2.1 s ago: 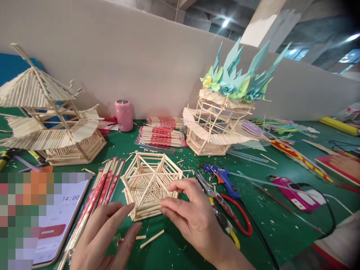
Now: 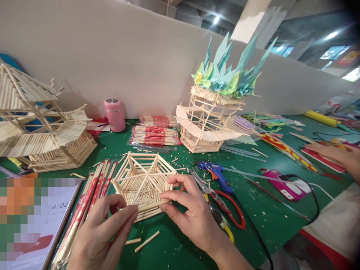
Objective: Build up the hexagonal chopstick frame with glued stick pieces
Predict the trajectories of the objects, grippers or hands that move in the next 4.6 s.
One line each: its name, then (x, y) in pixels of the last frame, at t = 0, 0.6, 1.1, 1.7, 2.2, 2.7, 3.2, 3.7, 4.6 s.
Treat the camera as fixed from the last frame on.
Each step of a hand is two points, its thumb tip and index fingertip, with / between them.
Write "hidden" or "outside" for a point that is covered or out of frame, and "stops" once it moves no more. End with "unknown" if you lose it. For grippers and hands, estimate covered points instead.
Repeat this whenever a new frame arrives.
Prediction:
short wooden chopstick piece: (152, 205) (146, 207) (145, 207) (146, 206) (155, 206) (153, 205) (119, 220) (143, 230) (139, 215)
blue hot glue gun: (215, 171) (215, 171) (215, 171) (215, 171) (215, 171) (215, 171) (239, 168) (206, 200) (183, 210)
left hand: (129, 217)/(136, 209) (130, 215)/(132, 200) (126, 213)/(134, 209) (128, 216)/(134, 204) (139, 211)/(145, 211) (134, 212)/(142, 206) (110, 229)/(115, 226) (126, 234)/(135, 231) (123, 229)/(134, 222)
right hand: (165, 202)/(160, 200) (165, 201)/(159, 205) (165, 200)/(159, 204) (164, 201)/(159, 205) (198, 185)/(193, 178) (222, 183)/(227, 180) (238, 181)/(240, 189) (211, 222)/(206, 224) (188, 234)/(178, 216)

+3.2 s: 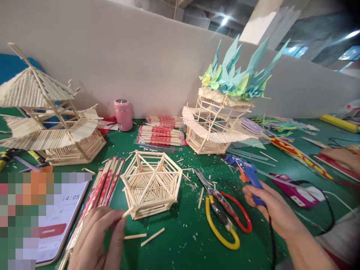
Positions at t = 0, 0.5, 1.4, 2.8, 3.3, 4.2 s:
short wooden chopstick piece: (128, 212) (150, 225) (146, 211) (148, 214) stops
blue hot glue gun: (246, 170) (212, 199) (188, 207) (194, 206) (190, 206) (185, 205)
left hand: (121, 220)/(125, 218) (133, 227)/(143, 225) (131, 223)/(141, 216) stops
right hand: (246, 183)/(247, 191) (218, 221)/(212, 223) (195, 231)/(185, 213) (200, 227)/(194, 224) (196, 226)/(188, 217) (192, 224)/(184, 210)

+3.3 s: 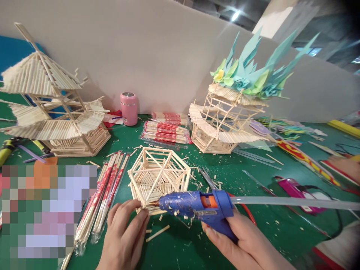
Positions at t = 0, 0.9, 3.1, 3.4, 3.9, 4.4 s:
blue hot glue gun: (200, 205) (195, 204) hidden (218, 207) (212, 207) (212, 206)
right hand: (206, 227)/(197, 217) (203, 225)/(193, 210) unknown

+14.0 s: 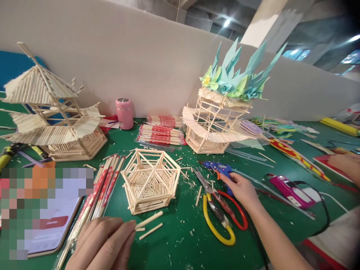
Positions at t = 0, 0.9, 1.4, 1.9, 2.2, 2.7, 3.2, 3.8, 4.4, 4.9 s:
short wooden chopstick piece: hidden (142, 223) (146, 198) (147, 197) (149, 195) (158, 195) (158, 195) (158, 196) (162, 196) (166, 195)
right hand: (220, 173)/(224, 180) (160, 211)/(159, 219) (159, 193)/(158, 202) (158, 194)/(157, 203) (157, 194)/(154, 199) (175, 201)/(172, 188) (168, 195)/(163, 190) (170, 193)/(165, 194) (178, 200)/(174, 180) (177, 196)/(171, 182)

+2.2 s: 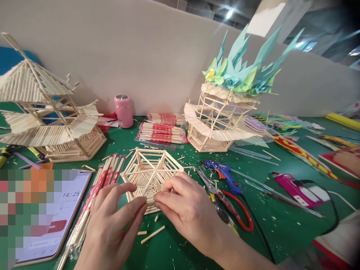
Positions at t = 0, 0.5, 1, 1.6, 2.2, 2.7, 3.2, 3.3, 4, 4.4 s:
short wooden chopstick piece: (150, 200) (161, 199) (160, 200) (160, 201) (165, 201) (169, 199) (170, 199) (169, 199) (155, 203) (155, 203)
left hand: (138, 207)/(146, 201) (137, 208)/(147, 202) (137, 208)/(147, 204) (138, 207)/(149, 202) (160, 203)/(165, 198) (162, 201)/(167, 202) stops
right hand: (159, 199)/(156, 204) (179, 205)/(175, 192) (171, 199)/(166, 194) (173, 197)/(168, 198) (181, 204)/(177, 183) (180, 200)/(174, 184) (180, 199)/(174, 183) (180, 199)/(174, 183) (199, 194)/(196, 180) (162, 202)/(153, 201)

